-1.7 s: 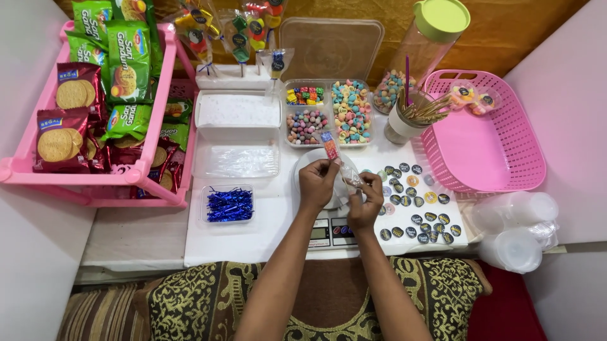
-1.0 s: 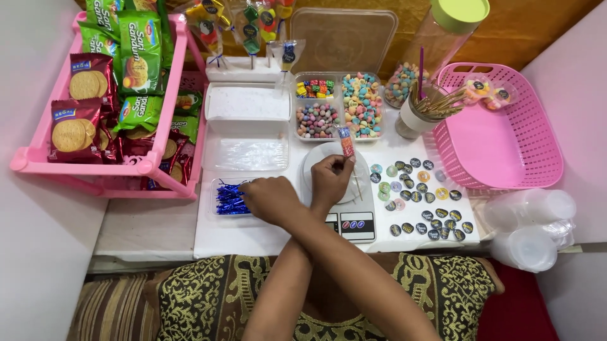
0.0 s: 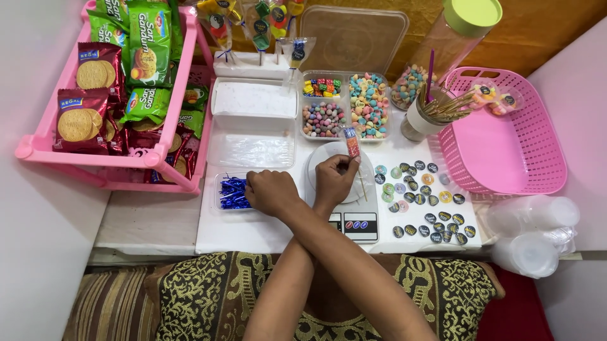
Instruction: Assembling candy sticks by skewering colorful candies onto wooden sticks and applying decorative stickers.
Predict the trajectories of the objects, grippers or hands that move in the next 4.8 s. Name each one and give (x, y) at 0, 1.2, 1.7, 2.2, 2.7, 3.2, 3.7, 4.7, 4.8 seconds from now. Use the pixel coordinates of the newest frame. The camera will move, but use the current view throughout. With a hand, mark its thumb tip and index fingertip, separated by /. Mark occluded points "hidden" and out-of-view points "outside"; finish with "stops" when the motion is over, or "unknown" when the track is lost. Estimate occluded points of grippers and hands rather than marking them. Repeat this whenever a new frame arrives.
wrapped candy stick: (353, 146) (355, 142) (355, 140) (355, 140) (358, 140) (353, 138) (357, 140) (360, 134) (362, 134)
left hand: (358, 160)/(357, 165) (357, 158)/(359, 161) (358, 156)/(359, 157) (351, 153)/(355, 159) (353, 154)/(356, 158) (349, 151)/(353, 156) (351, 153)/(356, 159) (355, 149)/(353, 146) (358, 150)/(353, 147)
right hand: (250, 187)/(253, 186) (364, 155)/(363, 139) (367, 155)/(365, 135) (366, 155)/(364, 139) (360, 153)/(371, 144) (361, 154)/(363, 148) (358, 154)/(357, 148) (361, 149)/(359, 145) (363, 149)/(363, 144)

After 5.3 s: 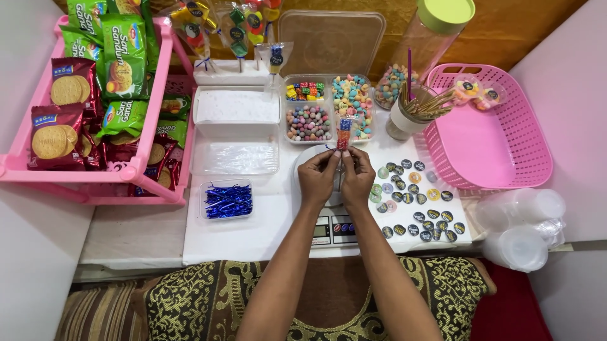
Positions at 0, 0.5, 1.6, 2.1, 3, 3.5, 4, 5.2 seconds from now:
right hand: (346, 152)/(347, 146) (341, 154)/(340, 148) (341, 155)/(339, 154) stops

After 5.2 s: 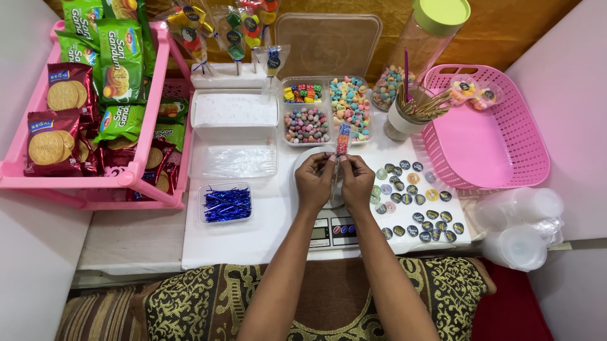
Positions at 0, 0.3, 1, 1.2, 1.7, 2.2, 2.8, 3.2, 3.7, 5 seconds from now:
wrapped candy stick: (342, 144) (340, 145) (345, 143) (342, 144) (331, 141) (331, 142) (327, 140) (323, 141) (326, 147) (327, 147)
round black sticker: (389, 168) (389, 168) (389, 168) (389, 168) (389, 168) (389, 168) (389, 168) (389, 168) (389, 168) (379, 151)
right hand: (343, 157)/(336, 158) (341, 157)/(335, 158) (343, 157)/(338, 157) (341, 157)/(336, 157) (332, 155)/(329, 155) (334, 155)/(338, 152) (338, 162)/(332, 152) (333, 167)/(329, 152) (366, 155)/(359, 147) (377, 152)/(381, 149)

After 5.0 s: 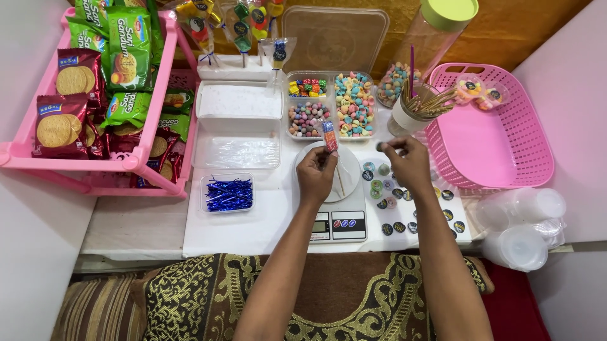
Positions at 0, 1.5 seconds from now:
wrapped candy stick: (330, 141) (333, 156)
round black sticker: (381, 147) (333, 151)
right hand: (380, 148)/(384, 145) (340, 147)/(353, 128)

